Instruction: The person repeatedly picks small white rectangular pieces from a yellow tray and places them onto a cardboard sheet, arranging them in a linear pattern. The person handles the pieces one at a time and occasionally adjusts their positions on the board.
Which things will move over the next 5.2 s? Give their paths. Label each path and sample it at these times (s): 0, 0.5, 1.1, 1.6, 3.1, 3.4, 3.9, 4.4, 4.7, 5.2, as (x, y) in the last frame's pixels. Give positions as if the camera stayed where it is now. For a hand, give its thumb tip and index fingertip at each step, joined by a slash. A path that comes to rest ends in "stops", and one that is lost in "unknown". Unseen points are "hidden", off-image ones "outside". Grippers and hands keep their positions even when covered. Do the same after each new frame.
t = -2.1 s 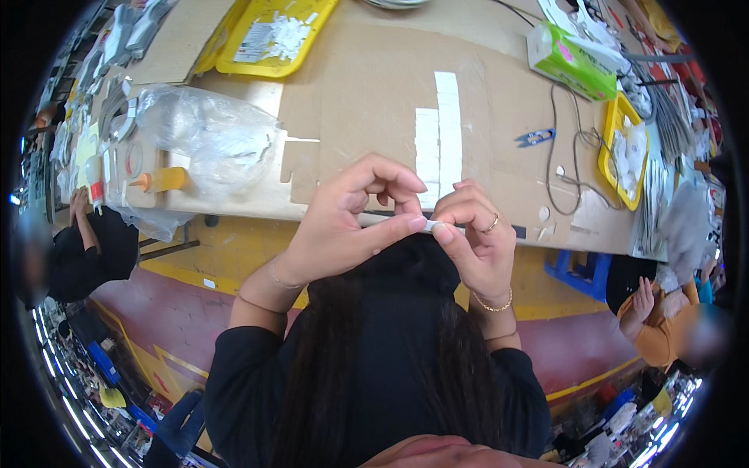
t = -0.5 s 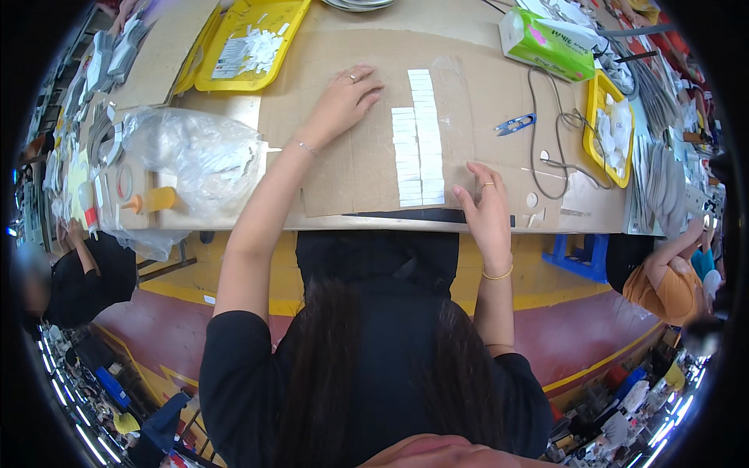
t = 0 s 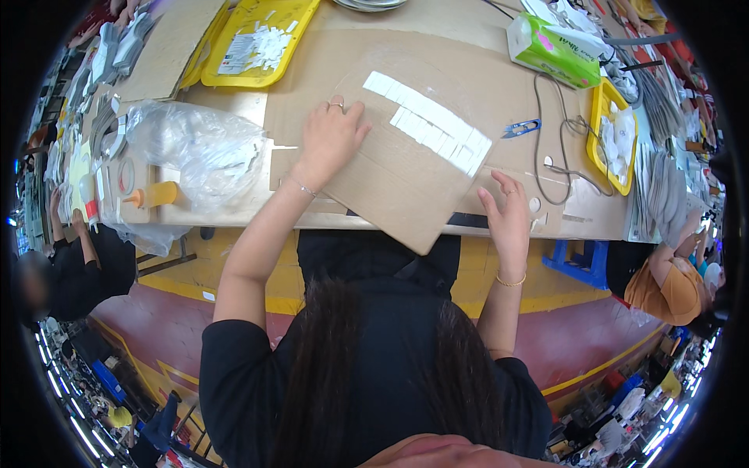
brown cardboard sheet: (404, 146) (401, 144) (406, 150) (397, 159) (390, 158) stops
small white rectangular piece: hidden hidden hidden hidden (422, 161) (418, 172) (413, 188) (420, 231) (427, 257) (429, 272)
left hand: (366, 124)/(355, 112) (369, 78)/(367, 62) (327, 167)/(319, 157) (374, 116)/(373, 105) (409, 160)/(415, 149) (405, 170)/(406, 161) (402, 190)/(399, 180) (401, 233)/(399, 224) (404, 258)/(405, 252) (408, 275)/(414, 264)
right hand: (484, 192)/(496, 173) (467, 188)/(483, 163) (452, 184)/(465, 157) (431, 183)/(439, 164) (427, 169)/(415, 163) (431, 172)/(417, 167) (416, 192)/(415, 184) (410, 242)/(420, 224) (410, 262)/(427, 250) (411, 274)/(427, 265)

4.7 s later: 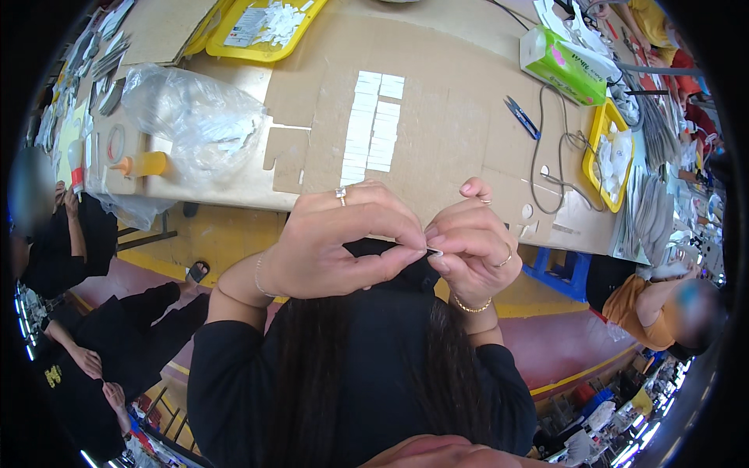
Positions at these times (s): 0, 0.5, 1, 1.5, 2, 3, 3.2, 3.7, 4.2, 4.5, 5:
small white rectangular piece: (432, 250) (434, 265) (432, 248) (412, 195) (335, 42) hidden hidden hidden hidden hidden hidden
left hand: (407, 250)/(412, 242) (411, 267)/(421, 256) (417, 258)/(423, 242) (398, 195)/(397, 194) (333, 50)/(330, 51) (386, 83)/(385, 78) stops
right hand: (413, 254)/(432, 243) (414, 266)/(432, 259) (431, 249)/(447, 247) (447, 192)/(425, 192) (447, 184)/(437, 187) (406, 198)/(407, 193) (406, 199)/(408, 194) (403, 194)/(405, 189) stops

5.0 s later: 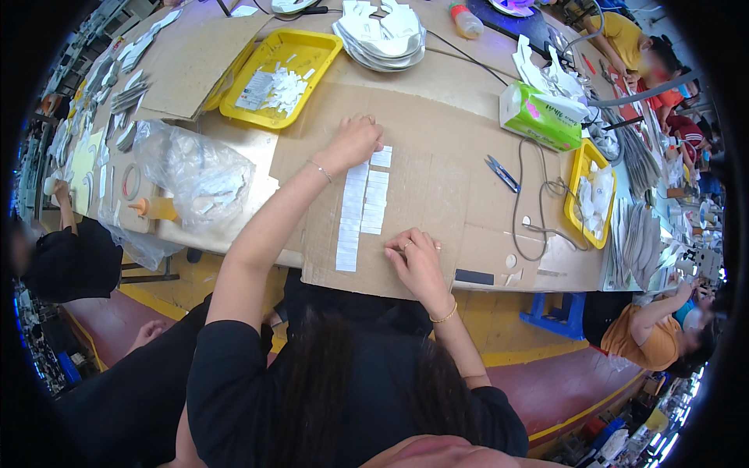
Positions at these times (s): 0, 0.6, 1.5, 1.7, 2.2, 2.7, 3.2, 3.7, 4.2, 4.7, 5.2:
small white rectangular piece: hidden hidden (381, 174) (381, 174) (392, 171) (413, 232) (418, 273) (412, 306) (408, 308) (401, 287) (321, 131)
left hand: (376, 147)/(373, 145) (377, 147)/(375, 146) (374, 180)/(370, 169) (372, 179)/(369, 172) (386, 173)/(382, 170) (403, 231)/(407, 224) (398, 272)/(408, 267) (391, 304)/(407, 299) (390, 309)/(407, 295) (385, 287)/(400, 258) (309, 134)/(311, 123)
right hand: (390, 253)/(392, 249) (389, 254)/(391, 251) (390, 253)/(392, 247) (390, 253)/(391, 248) (388, 250)/(391, 244) (427, 241)/(420, 238) (409, 280)/(416, 265) (395, 314)/(413, 300) (392, 313)/(408, 302) (399, 299)/(414, 281) (411, 263)/(408, 259)

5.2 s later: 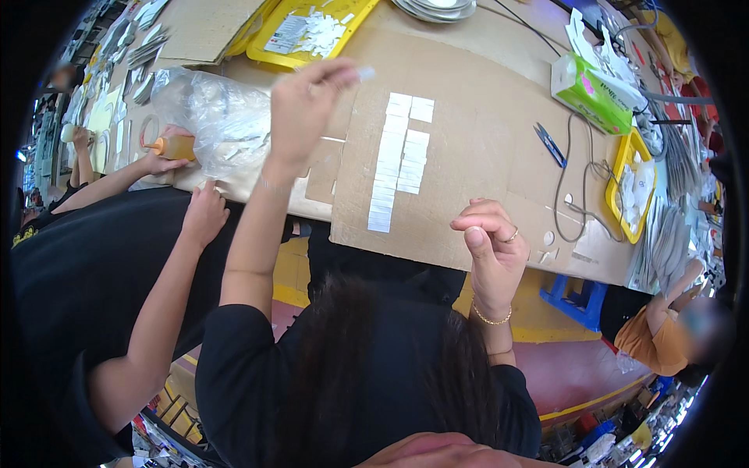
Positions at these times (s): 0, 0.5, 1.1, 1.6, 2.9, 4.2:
small white rectangular piece: (418, 135) (418, 135) (418, 135) (418, 135) (461, 249) (447, 207)
left hand: (350, 76)/(352, 64) (339, 52)/(341, 44) (410, 137)/(405, 126) (413, 137)/(404, 132) (439, 248)/(460, 221) (424, 191)/(424, 167)
right hand: (457, 228)/(455, 223) (462, 220)/(457, 215) (449, 225)/(445, 220) (421, 226)/(428, 204) (447, 259)/(464, 248) (449, 263)/(465, 225)

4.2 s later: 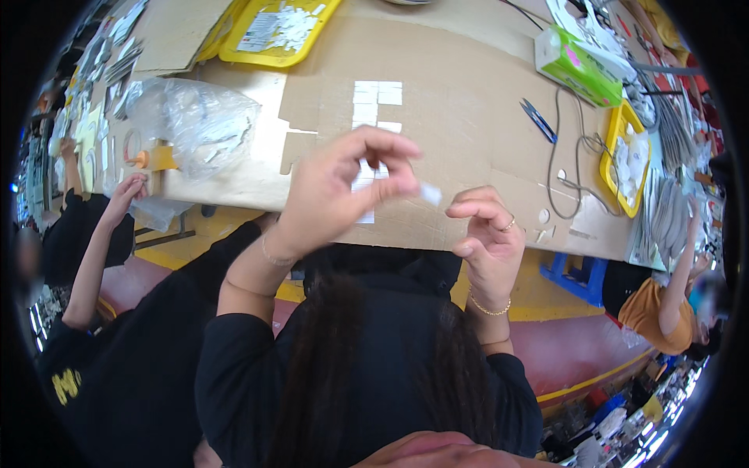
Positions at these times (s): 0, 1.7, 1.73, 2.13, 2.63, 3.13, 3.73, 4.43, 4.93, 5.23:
small white rectangular piece: (390, 125) (390, 125) (390, 125) (390, 125) (408, 119) (442, 199) (445, 232) (442, 254) (449, 259) (450, 246)
left hand: (404, 178)/(402, 153) (385, 131)/(381, 128) (384, 131)/(381, 128) (387, 128)/(384, 124) (407, 120)/(407, 110) (435, 195)/(434, 183) (424, 230)/(433, 224) (418, 251)/(436, 251) (420, 257)/(445, 257) (419, 246)/(437, 242)
right hand: (437, 252)/(452, 211) (432, 218)/(433, 213) (432, 218)/(433, 213) (424, 209)/(425, 202) (415, 194)/(422, 178) (447, 205)/(444, 196) (427, 240)/(444, 220) (424, 261)/(446, 246) (429, 261)/(451, 249) (428, 258)/(451, 235)

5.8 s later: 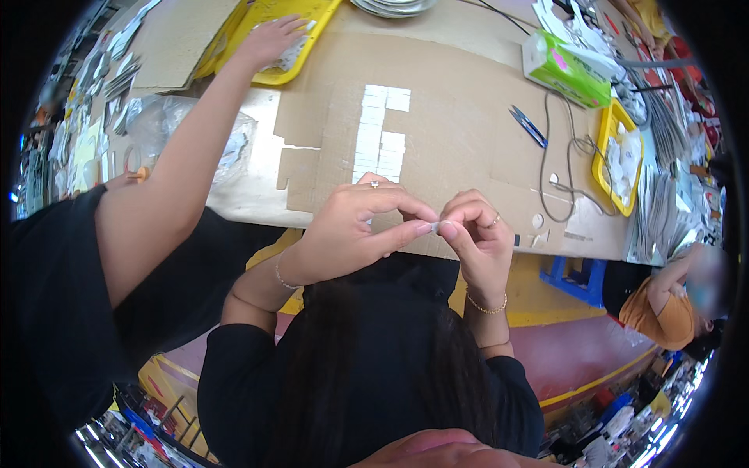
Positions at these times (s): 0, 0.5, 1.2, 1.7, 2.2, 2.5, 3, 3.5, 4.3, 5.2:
small white rectangular piece: (434, 227) (352, 91) hidden hidden hidden hidden hidden hidden hidden hidden
small white rectangular piece: (393, 136) (393, 136) (393, 136) (393, 136) (393, 136) (393, 136) (398, 137) (431, 175) (425, 186) (429, 194)
left hand: (419, 232)/(423, 219) (342, 98)/(344, 94) (356, 116)/(355, 107) (387, 141)/(381, 132) (385, 140)/(380, 135) (391, 137)/(387, 135) (398, 135)/(400, 131) (420, 167)/(418, 157) (425, 184)/(420, 171) (414, 197)/(416, 183)
right hand: (435, 226)/(443, 225) (436, 216)/(445, 193) (428, 204)/(430, 194) (408, 217)/(413, 199) (406, 215)/(411, 198) (405, 214)/(411, 197) (407, 207)/(414, 196) (440, 176)/(438, 176) (430, 192)/(428, 184) (440, 192)/(427, 191)

